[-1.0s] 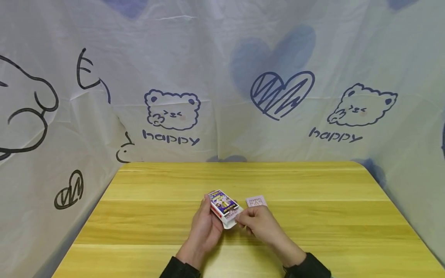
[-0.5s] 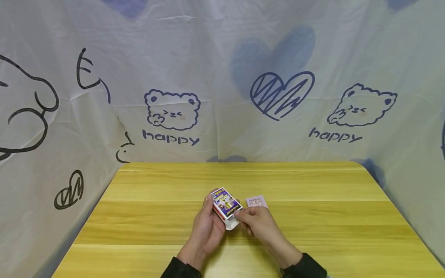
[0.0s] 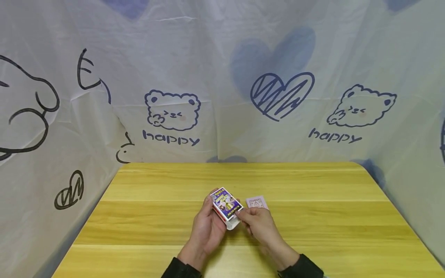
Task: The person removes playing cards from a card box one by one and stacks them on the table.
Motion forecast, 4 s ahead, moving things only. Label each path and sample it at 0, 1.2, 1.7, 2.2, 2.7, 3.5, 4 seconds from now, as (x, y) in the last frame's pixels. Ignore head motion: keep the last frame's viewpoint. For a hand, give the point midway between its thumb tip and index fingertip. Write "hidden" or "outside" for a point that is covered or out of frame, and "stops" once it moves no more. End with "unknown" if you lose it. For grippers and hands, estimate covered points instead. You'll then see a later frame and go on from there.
purple playing card box: (226, 205) (218, 203) (221, 205) (211, 203) stops
pink-backed playing card: hidden (228, 224) (230, 230) (248, 212) (261, 205) (258, 209) (258, 210)
left hand: (212, 191) (206, 189) (208, 189) (199, 188) (202, 187) stops
right hand: (235, 213) (232, 219) (233, 221) (251, 206) (265, 199) (262, 205) (263, 206)

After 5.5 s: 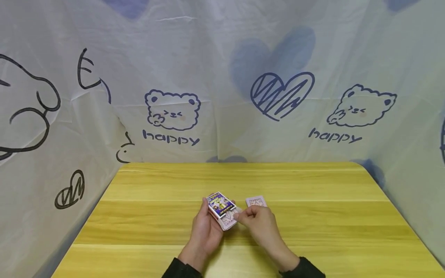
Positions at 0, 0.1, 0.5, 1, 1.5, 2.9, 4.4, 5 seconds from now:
purple playing card box: (220, 205) (218, 205) (216, 205) (218, 205) (210, 207) (215, 209) (225, 208) (226, 207)
pink-backed playing card: (229, 219) (227, 219) (226, 224) (227, 229) (242, 214) (258, 210) (254, 205) (254, 205)
right hand: (236, 214) (235, 214) (233, 218) (232, 220) (247, 206) (263, 206) (241, 208) (237, 214)

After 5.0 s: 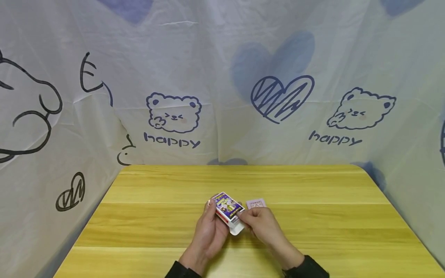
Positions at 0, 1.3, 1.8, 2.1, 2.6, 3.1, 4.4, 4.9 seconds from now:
purple playing card box: (227, 209) (219, 205) (217, 205) (216, 209) (216, 212) (218, 213) (221, 213) (227, 211)
pink-backed playing card: hidden (232, 229) (232, 234) (243, 215) (265, 205) (258, 211) (257, 206) (257, 206)
left hand: (214, 194) (207, 191) (206, 191) (205, 194) (209, 198) (210, 198) (211, 197) (213, 195)
right hand: (238, 216) (236, 219) (237, 222) (249, 207) (269, 199) (263, 204) (259, 202) (237, 216)

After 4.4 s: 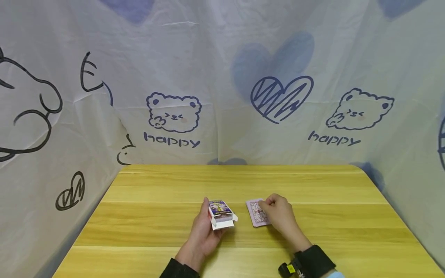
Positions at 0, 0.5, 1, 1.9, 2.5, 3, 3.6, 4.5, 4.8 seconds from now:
pink-backed playing card: hidden hidden hidden (238, 217) (239, 220) (241, 221) (266, 201) (257, 207) (257, 204)
right hand: (258, 201) (236, 215) (237, 214) (237, 215) (238, 217) (243, 217) (270, 200) (263, 208) (263, 206)

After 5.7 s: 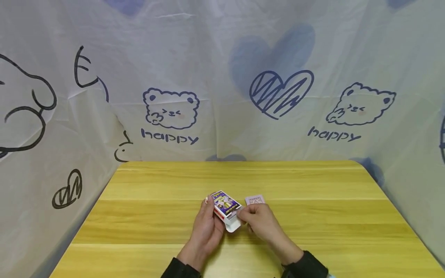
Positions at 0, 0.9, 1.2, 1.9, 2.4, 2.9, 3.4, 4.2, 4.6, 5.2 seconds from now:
purple playing card box: (226, 208) (223, 204) (221, 202) (219, 202) (215, 205) (214, 205) (216, 206) (217, 207) (219, 208) (225, 205)
pink-backed playing card: hidden (234, 218) (236, 223) (238, 229) (264, 203) (260, 207) (257, 208) stops
left hand: (212, 192) (210, 190) (208, 188) (206, 188) (202, 189) (205, 193) (205, 192) (206, 192) (208, 192) (211, 191)
right hand: (236, 213) (236, 211) (237, 214) (240, 216) (266, 196) (264, 200) (262, 203) (262, 203) (259, 197) (241, 210)

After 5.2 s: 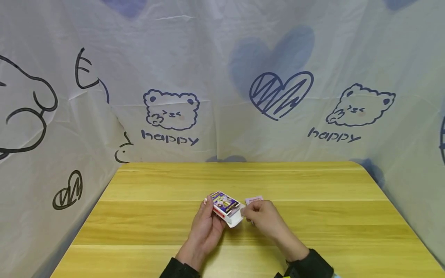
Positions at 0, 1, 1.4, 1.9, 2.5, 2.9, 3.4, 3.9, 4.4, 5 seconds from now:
purple playing card box: (225, 206) (224, 203) (223, 203) (221, 203) (211, 208) (212, 207) (215, 208) (215, 208) (215, 208) (219, 209)
pink-backed playing card: hidden (234, 217) (235, 220) (234, 225) (247, 209) (263, 199) (258, 207) (258, 209) stops
right hand: (241, 210) (238, 211) (238, 211) (237, 215) (251, 204) (267, 196) (261, 203) (262, 206) (262, 206) (258, 201)

